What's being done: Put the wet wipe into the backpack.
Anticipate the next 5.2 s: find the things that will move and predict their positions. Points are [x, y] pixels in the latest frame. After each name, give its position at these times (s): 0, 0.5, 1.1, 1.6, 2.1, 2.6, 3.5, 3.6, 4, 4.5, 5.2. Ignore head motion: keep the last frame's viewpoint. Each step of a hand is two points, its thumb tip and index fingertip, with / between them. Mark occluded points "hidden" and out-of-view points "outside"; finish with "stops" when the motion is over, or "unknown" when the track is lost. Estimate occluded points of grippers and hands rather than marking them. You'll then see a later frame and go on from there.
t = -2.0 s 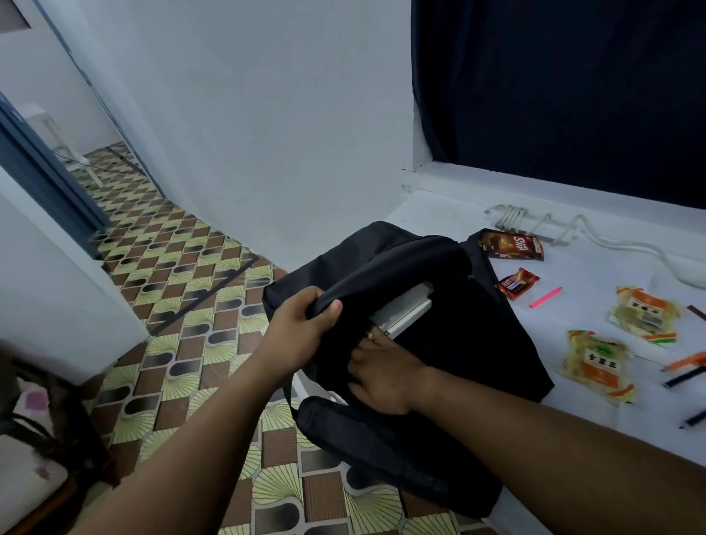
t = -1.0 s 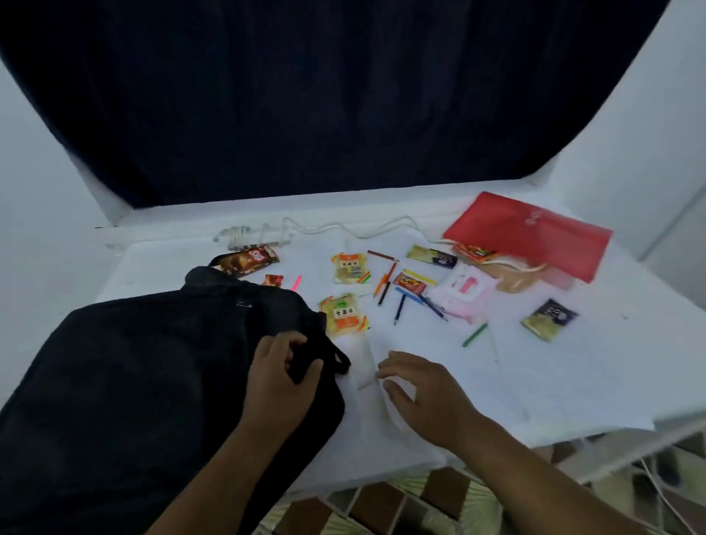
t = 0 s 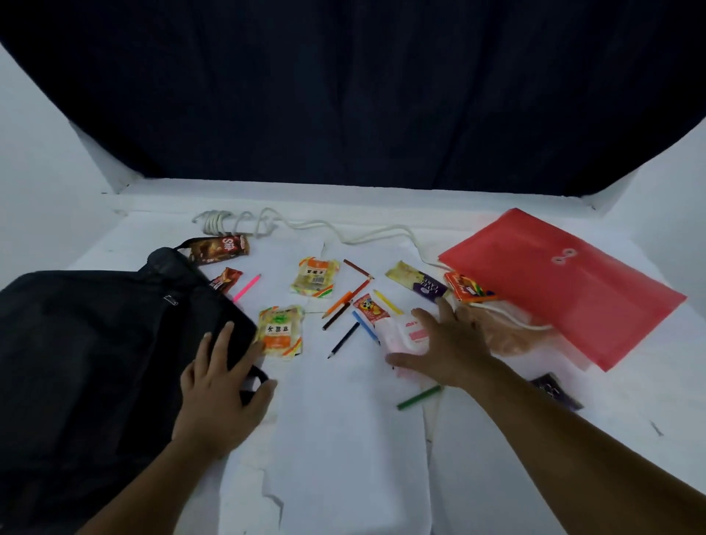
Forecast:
black backpack: [105, 381] [105, 381] [61, 389] [68, 403] [85, 400] [90, 401] [119, 393] [117, 391] [112, 390] [120, 387] [100, 390]
pink wet wipe pack: [410, 335] [404, 332] [329, 330] [246, 331] [175, 350] [178, 327] [129, 349] [103, 356] [55, 342] [41, 335] hidden
left hand: [269, 382]/[261, 343] [271, 379]/[263, 346] [229, 363]/[213, 347] [37, 336]/[58, 318] [38, 375]/[40, 316] [111, 384]/[74, 305] outside outside outside outside [9, 320]/outside
right hand: [387, 358]/[414, 308] [414, 365]/[417, 308] [314, 327]/[339, 312] [225, 322]/[262, 305] [154, 342]/[194, 323] [157, 317]/[196, 304] [134, 344]/[152, 315] [114, 351]/[127, 323] [66, 356]/[77, 314] [43, 388]/[47, 342] [49, 381]/[69, 329]

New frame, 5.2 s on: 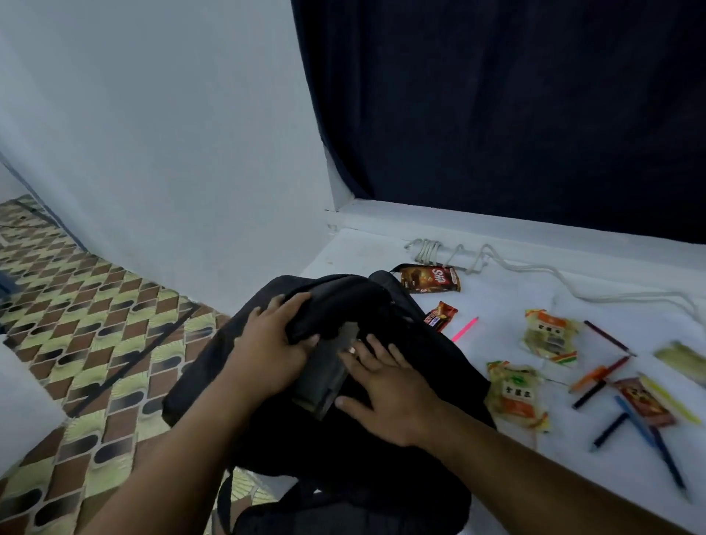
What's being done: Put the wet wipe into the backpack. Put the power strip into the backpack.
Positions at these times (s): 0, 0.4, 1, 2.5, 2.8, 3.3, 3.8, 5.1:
black backpack: [331, 397] [344, 384] [347, 379] stops
white power strip with cord: [446, 256] [446, 256] [446, 256] [530, 250] [604, 287] [641, 349] [603, 355] [557, 289]
left hand: [321, 335]/[313, 288] [448, 399]/[454, 374] [525, 320]/[508, 325] [514, 278]/[505, 242] [606, 335]/[581, 280] [666, 408]/[627, 366] [648, 416]/[591, 305] [574, 306]/[553, 285]
right hand: [336, 396]/[340, 345] [518, 453]/[508, 439] [639, 374]/[624, 364] [575, 263]/[579, 230] [668, 301]/[662, 256] outside [624, 366]/[607, 361] [589, 291]/[618, 343]

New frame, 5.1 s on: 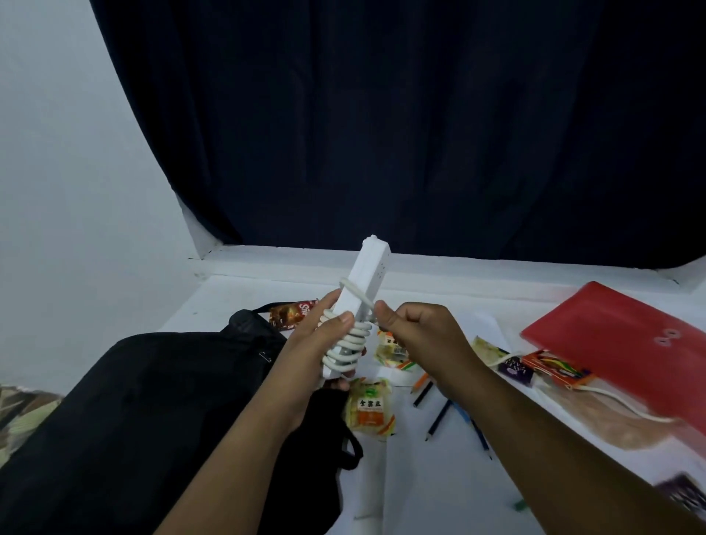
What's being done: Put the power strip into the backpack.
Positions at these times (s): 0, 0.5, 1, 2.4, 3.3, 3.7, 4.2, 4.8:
white power strip with cord: [355, 306] [352, 320] [339, 301] [351, 286] [346, 283] [366, 323] [372, 320] [375, 308]
left hand: [355, 317]/[357, 303] [347, 314]/[351, 325] [336, 301]/[346, 321] [342, 285]/[358, 268] [349, 286]/[343, 279] [383, 350]/[371, 310] [388, 337]/[369, 313] [378, 335]/[373, 301]
right hand: [372, 304]/[403, 341] [364, 330]/[383, 340] [383, 336]/[384, 311] [385, 295]/[378, 295] [405, 326]/[397, 326] [407, 322]/[385, 323] [374, 304]/[376, 288] [418, 279]/[414, 284]

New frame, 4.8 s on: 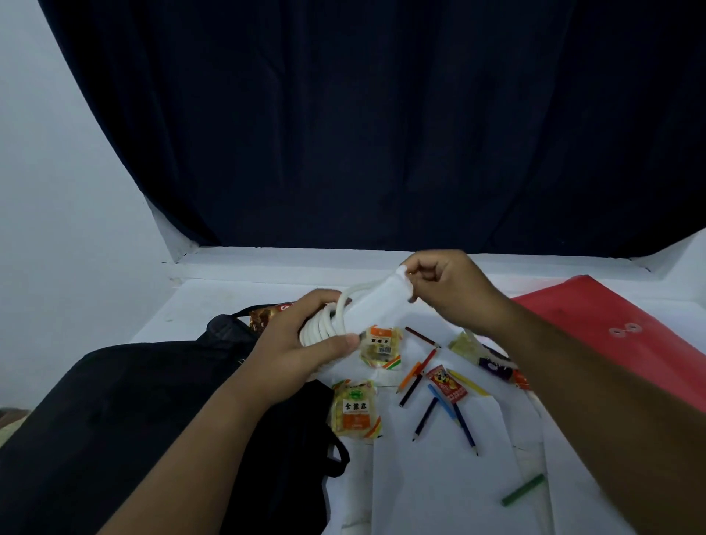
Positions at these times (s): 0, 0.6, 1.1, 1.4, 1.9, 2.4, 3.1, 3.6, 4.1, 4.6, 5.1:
white power strip with cord: [355, 312] [335, 293] [356, 301] [358, 315] [325, 309] [357, 304] [345, 313] [346, 314] [311, 290] [360, 322] [369, 330]
left hand: [358, 341]/[353, 305] [332, 299]/[332, 289] [373, 317]/[352, 292] [379, 325]/[354, 307] [342, 322]/[319, 315] [363, 328]/[359, 303] [345, 301]/[354, 291] [339, 298]/[345, 306] [309, 278]/[318, 280] [383, 340]/[367, 300] [376, 333]/[380, 322]
right hand: [399, 280]/[396, 285] [401, 314]/[405, 327] [397, 306]/[374, 308] [367, 310]/[364, 307] [398, 298]/[396, 308] [391, 293]/[381, 299] [354, 324]/[357, 306] [357, 321]/[371, 309] [411, 307]/[407, 314] [385, 299]/[371, 301] [372, 304]/[381, 282]

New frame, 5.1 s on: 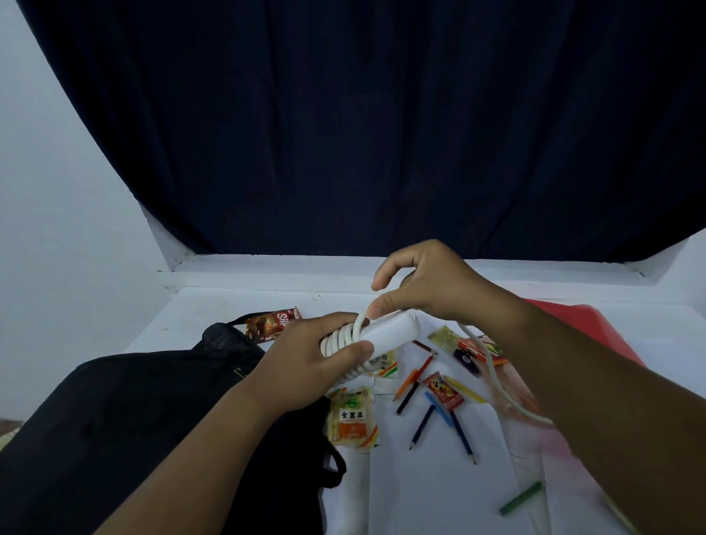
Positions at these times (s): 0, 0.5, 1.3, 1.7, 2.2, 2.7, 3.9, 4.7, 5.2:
white power strip with cord: [364, 340] [357, 338] [327, 296] [354, 317] [342, 311] [348, 337] [294, 283] [346, 320] [344, 316]
left hand: [371, 343]/[375, 330] [356, 332]/[361, 292] [334, 289]/[324, 288] [375, 321]/[362, 299] [354, 300]/[351, 305] [352, 324]/[361, 324] [310, 284]/[293, 269] [366, 331]/[361, 306] [337, 298]/[351, 270]
right hand: [367, 314]/[375, 291] [399, 298]/[390, 308] [400, 326]/[400, 328] [377, 298]/[371, 307] [378, 290]/[382, 254] [394, 259]/[394, 264] [404, 311]/[424, 331] [365, 269]/[367, 265] [381, 296]/[373, 290]

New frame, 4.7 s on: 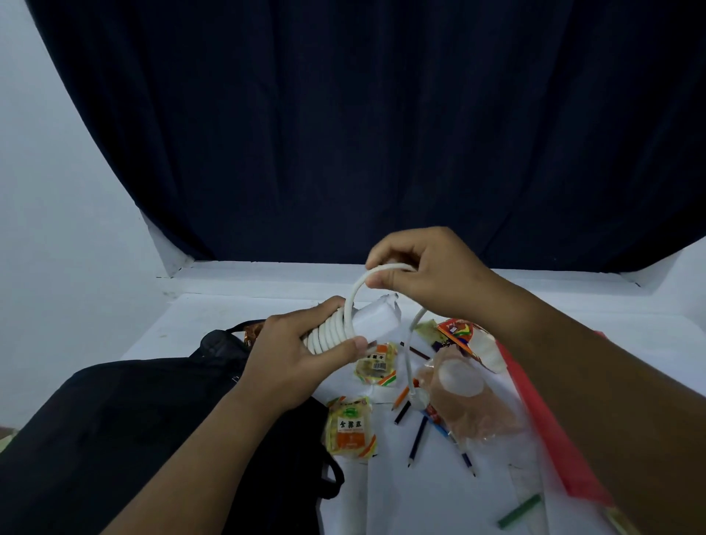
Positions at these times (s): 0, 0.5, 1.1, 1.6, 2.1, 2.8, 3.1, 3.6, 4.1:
white power strip with cord: [346, 329] [344, 324] [332, 316] [318, 303] [355, 344] [352, 340] [325, 329] [326, 337] [341, 354]
left hand: [365, 340]/[361, 315] [337, 307]/[351, 279] [334, 297]/[343, 288] [336, 304]/[315, 294] [376, 363]/[373, 325] [357, 326]/[366, 322] [324, 295]/[336, 289] [336, 301]/[349, 311] [363, 347]/[368, 301]
right hand: [366, 278]/[368, 274] [381, 305]/[373, 299] [399, 327]/[391, 314] [396, 322]/[425, 341] [367, 331]/[365, 328] [384, 306]/[381, 329] [393, 346]/[383, 315] [376, 357]/[367, 329] [321, 335]/[389, 328]

